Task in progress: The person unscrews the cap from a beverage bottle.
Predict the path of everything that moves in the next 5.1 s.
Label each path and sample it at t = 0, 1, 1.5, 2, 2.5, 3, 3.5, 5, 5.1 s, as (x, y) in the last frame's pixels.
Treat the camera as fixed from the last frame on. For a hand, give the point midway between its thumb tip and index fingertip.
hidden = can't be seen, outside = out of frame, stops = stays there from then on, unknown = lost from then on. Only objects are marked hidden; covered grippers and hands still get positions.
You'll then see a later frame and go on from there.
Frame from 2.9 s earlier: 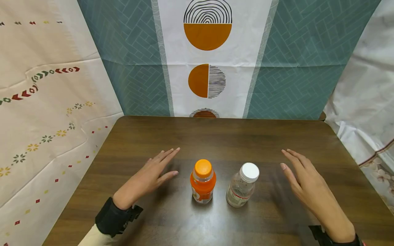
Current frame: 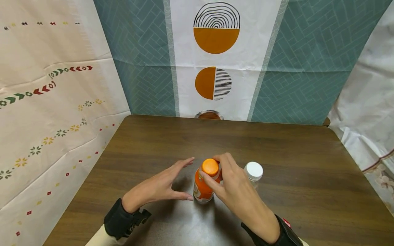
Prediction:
orange-labeled juice bottle: (204, 185) (198, 189) (200, 188) (200, 186) (200, 188) (200, 194) (200, 202) (203, 199) (202, 198)
orange bottle cap: (210, 167) (207, 171) (218, 172) (218, 170) (220, 173) (218, 177) (219, 184) (219, 177) (218, 175)
left hand: (192, 178) (201, 191) (203, 191) (202, 189) (202, 191) (203, 196) (203, 205) (207, 204) (206, 202)
right hand: (205, 170) (201, 178) (212, 177) (214, 175) (216, 178) (215, 183) (214, 193) (222, 184) (220, 184)

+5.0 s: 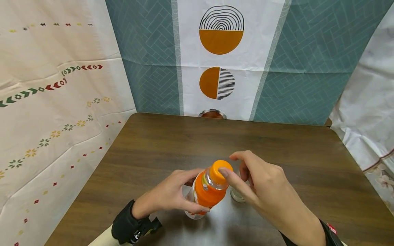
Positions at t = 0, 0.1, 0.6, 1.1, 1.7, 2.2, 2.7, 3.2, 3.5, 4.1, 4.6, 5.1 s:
orange-labeled juice bottle: (206, 191) (205, 190) (206, 185) (206, 182) (208, 183) (208, 194) (207, 201) (207, 200) (207, 189) (203, 180) (204, 179) (203, 186)
orange bottle cap: (222, 170) (221, 168) (225, 166) (225, 165) (227, 166) (225, 172) (226, 180) (225, 182) (224, 170) (223, 161) (223, 160) (225, 168)
left hand: (210, 194) (209, 191) (209, 186) (209, 184) (210, 186) (210, 198) (209, 208) (208, 205) (209, 192) (206, 182) (206, 181) (205, 190)
right hand: (225, 171) (223, 171) (219, 171) (220, 167) (224, 168) (219, 176) (217, 185) (217, 184) (224, 167) (218, 166) (216, 165) (215, 171)

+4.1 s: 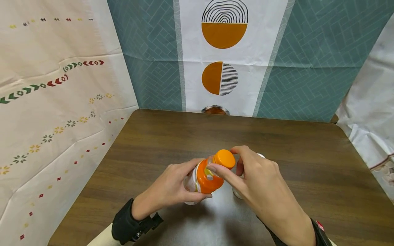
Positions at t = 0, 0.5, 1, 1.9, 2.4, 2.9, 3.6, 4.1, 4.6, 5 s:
orange-labeled juice bottle: (205, 178) (205, 177) (204, 185) (206, 189) (206, 187) (204, 183) (201, 179) stops
orange bottle cap: (225, 159) (225, 156) (225, 163) (236, 164) (277, 146) (295, 140) (294, 151) (287, 162) (282, 167) (280, 168)
left hand: (208, 179) (208, 178) (207, 187) (208, 193) (208, 191) (206, 188) (204, 183) stops
right hand: (219, 164) (217, 163) (217, 170) (229, 168) (281, 158) (304, 147) (295, 157) (288, 167) (284, 170) (282, 171)

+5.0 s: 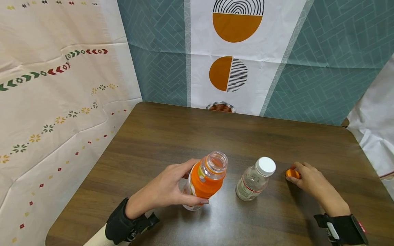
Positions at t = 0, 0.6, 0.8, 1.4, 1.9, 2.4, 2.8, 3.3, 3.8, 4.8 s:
orange-labeled juice bottle: (205, 180) (206, 180) (206, 180) (205, 180) (205, 181) (205, 181) (206, 181) (208, 183) (210, 183) (216, 192)
right hand: (289, 174) (289, 174) (288, 174) (304, 167) (305, 168) (283, 174) (240, 178) (212, 177) (210, 177) (216, 188)

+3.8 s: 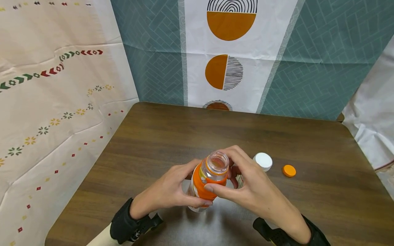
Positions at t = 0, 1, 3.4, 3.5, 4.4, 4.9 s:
orange-labeled juice bottle: (207, 180) (213, 189) hidden (339, 181) (309, 137) (299, 136)
left hand: (210, 186) (216, 194) (211, 175) (210, 175) (206, 174) (205, 174)
right hand: (207, 174) (213, 184) unknown

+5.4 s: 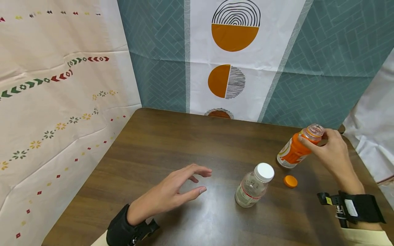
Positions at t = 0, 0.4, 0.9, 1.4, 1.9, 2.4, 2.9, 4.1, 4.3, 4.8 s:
right hand: (310, 137) (306, 138) (306, 138) (303, 139) (328, 148) (332, 159) (314, 174) (260, 176) (259, 178) (260, 174)

